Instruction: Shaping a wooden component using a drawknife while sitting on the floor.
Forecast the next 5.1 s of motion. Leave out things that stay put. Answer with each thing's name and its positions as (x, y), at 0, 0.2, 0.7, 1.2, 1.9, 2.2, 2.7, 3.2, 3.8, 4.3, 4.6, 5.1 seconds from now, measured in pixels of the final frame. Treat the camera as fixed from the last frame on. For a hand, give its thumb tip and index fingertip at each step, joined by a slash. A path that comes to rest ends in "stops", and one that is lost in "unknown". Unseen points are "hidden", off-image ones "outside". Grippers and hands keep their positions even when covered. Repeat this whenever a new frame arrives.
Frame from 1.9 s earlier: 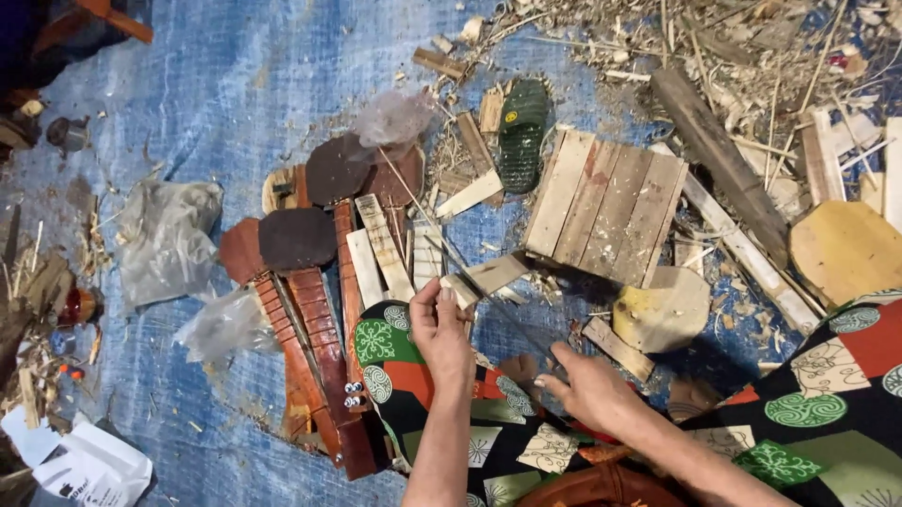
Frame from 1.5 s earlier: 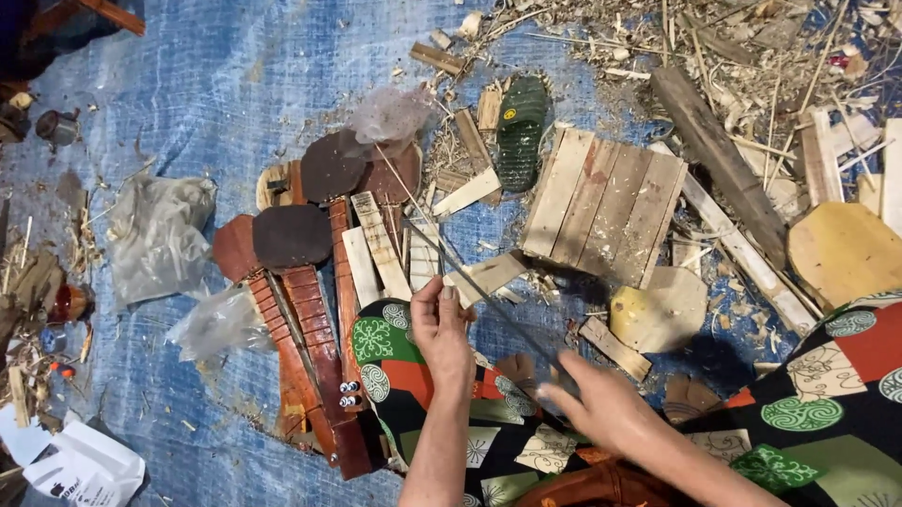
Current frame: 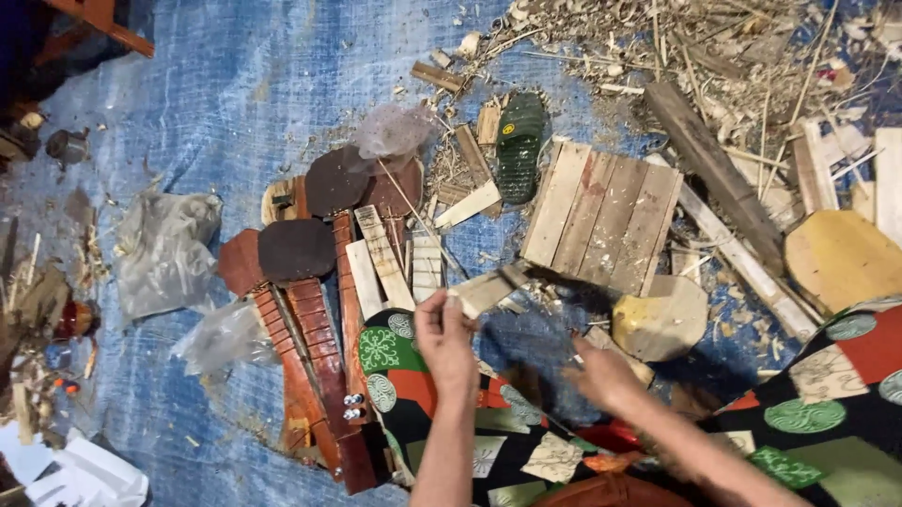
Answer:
pale flat wooden slat: (483, 290) (486, 288) (491, 286) (485, 277) (484, 295) (491, 280) (535, 227) (543, 179) (569, 187) (565, 199) (569, 191) (566, 164)
long knife with wooden handle: (561, 342) (553, 346) (567, 345) (569, 344) (655, 296) (665, 297) (664, 292) (663, 290) (646, 295) (624, 284) (622, 282) (588, 262)
left hand: (453, 298)/(447, 289) (454, 294)/(448, 289) (453, 291)/(447, 285) (470, 280)/(442, 261) (383, 279)/(383, 263) (400, 261)/(401, 246) (463, 196)/(461, 192) (500, 163)/(477, 155) (505, 169)/(515, 145) (497, 157)/(509, 163) (492, 144)/(515, 156) (508, 143)/(493, 107)
right hand: (560, 380)/(568, 347) (556, 386)/(564, 352) (557, 380)/(572, 346) (560, 373)/(570, 354) (646, 329)/(649, 321) (648, 318)/(653, 315) (650, 322)/(655, 316) (653, 317)/(657, 313) (632, 323)/(645, 320) (628, 316)/(630, 308) (615, 317)/(627, 312) (596, 298)/(608, 284)

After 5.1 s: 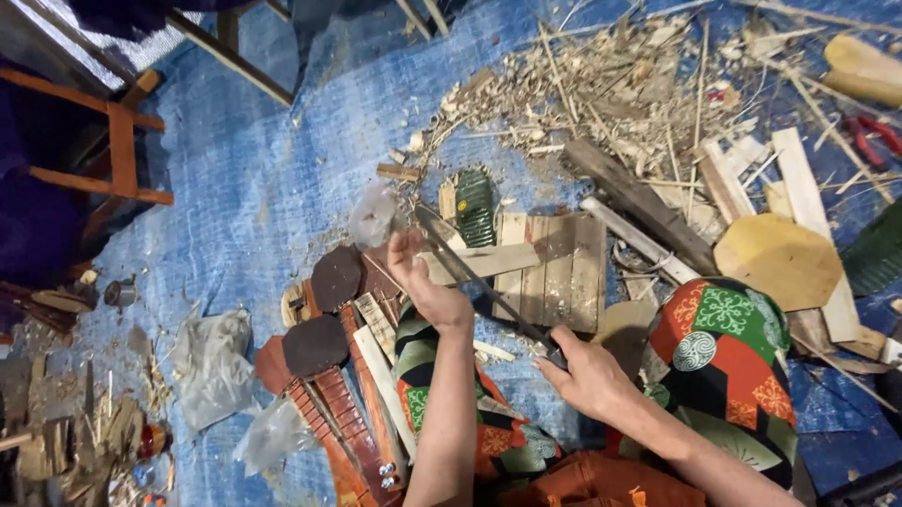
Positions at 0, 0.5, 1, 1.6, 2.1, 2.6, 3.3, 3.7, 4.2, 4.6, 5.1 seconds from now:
pale flat wooden slat: (476, 263) (480, 266) (479, 263) (475, 272) (474, 271) (484, 277) (499, 286) (506, 273) (484, 273) (488, 280) (490, 266)
long knife with wooden handle: (533, 332) (534, 342) (538, 341) (545, 342) (557, 333) (574, 326) (588, 320) (590, 311) (576, 322) (570, 335) (542, 323)
left hand: (420, 261)/(401, 232) (437, 272)/(404, 230) (419, 268)/(403, 225) (414, 273)/(398, 236) (420, 272)/(397, 237) (436, 279)/(428, 241) (480, 290)/(504, 255) (512, 277)/(503, 251) (455, 261)/(447, 243) (448, 273)/(453, 263) (427, 270)/(439, 256)
right hand: (546, 367)/(556, 349) (547, 368)/(558, 364) (547, 376)/(555, 364) (555, 377)/(557, 367) (562, 369)/(568, 367) (583, 343)/(560, 333) (594, 313)/(576, 316) (598, 318)/(572, 314) (570, 346)/(560, 318) (576, 365)/(566, 320) (554, 349)/(557, 338)

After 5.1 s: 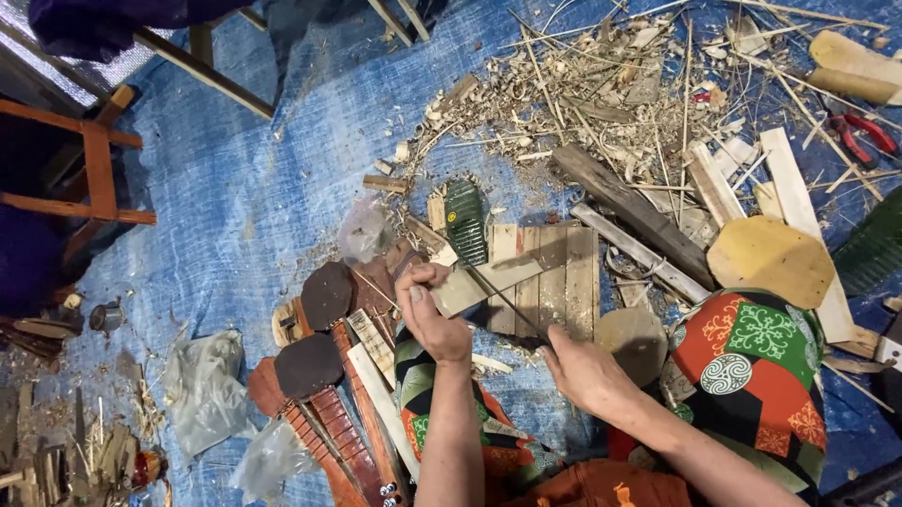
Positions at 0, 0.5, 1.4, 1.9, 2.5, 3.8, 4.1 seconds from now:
long knife with wooden handle: (538, 331) (540, 326) (517, 328) (514, 328) (523, 329) (533, 330) (521, 336)
left hand: (420, 290)/(432, 274) (411, 296)/(442, 302) (396, 293)/(427, 303) (399, 289)/(433, 298) (401, 294)/(436, 306) (424, 296)/(440, 302) (419, 291)/(436, 298)
right hand: (551, 357)/(554, 346) (548, 352)/(553, 359) (531, 348)/(528, 339) (530, 351)/(533, 332) (532, 353)/(530, 346) (545, 353)/(532, 321) (534, 359)/(537, 350)

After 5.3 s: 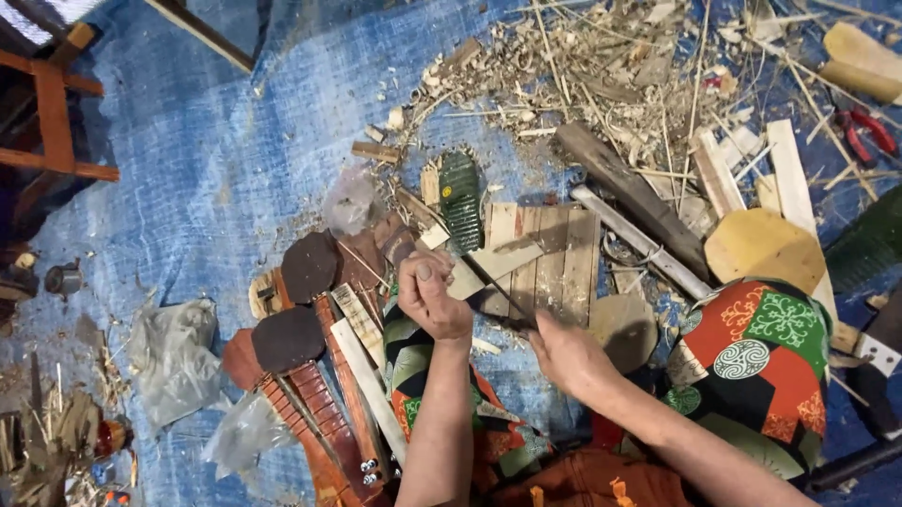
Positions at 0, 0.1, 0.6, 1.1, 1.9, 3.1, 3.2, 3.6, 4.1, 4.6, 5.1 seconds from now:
long knife with wooden handle: (527, 315) (527, 313) (527, 311) (530, 309) (529, 315) (543, 311) (542, 310) (541, 309) (546, 305) (557, 319) (553, 312)
left hand: (421, 261)/(445, 275) (420, 262)/(446, 276) (421, 260)/(450, 273) (422, 255)/(450, 269) (422, 254)/(445, 270) (428, 260)/(451, 272) (428, 259)/(453, 270) (430, 258)/(455, 271) (446, 264)/(460, 263) (446, 264)/(460, 256) (439, 255)/(455, 251)
right hand: (533, 338)/(538, 313) (530, 339)/(536, 315) (533, 344)/(540, 326) (536, 342)/(543, 332) (537, 339)/(544, 317) (551, 341)/(554, 327) (548, 344)/(553, 329) (552, 340)/(551, 329) (552, 340)/(551, 323) (549, 357)/(565, 321) (556, 354)/(565, 338)

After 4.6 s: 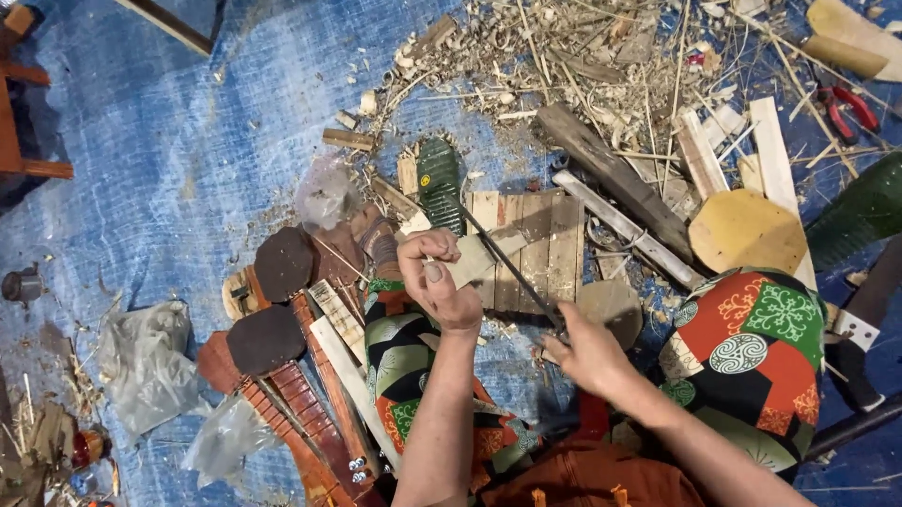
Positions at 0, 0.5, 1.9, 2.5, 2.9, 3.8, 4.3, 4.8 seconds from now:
left hand: (429, 264)/(443, 253) (421, 255)/(438, 248) (429, 252)/(445, 250) (425, 250)/(443, 248) (423, 254)/(438, 249) (418, 252)/(438, 256) (423, 253)/(439, 254) (412, 245)/(433, 255)
right hand: (540, 348)/(553, 311) (546, 345)/(554, 327) (554, 341)/(557, 326) (552, 343)/(558, 330) (546, 356)/(554, 347) (549, 348)/(553, 338) (546, 344)/(559, 321) (537, 340)/(545, 329)

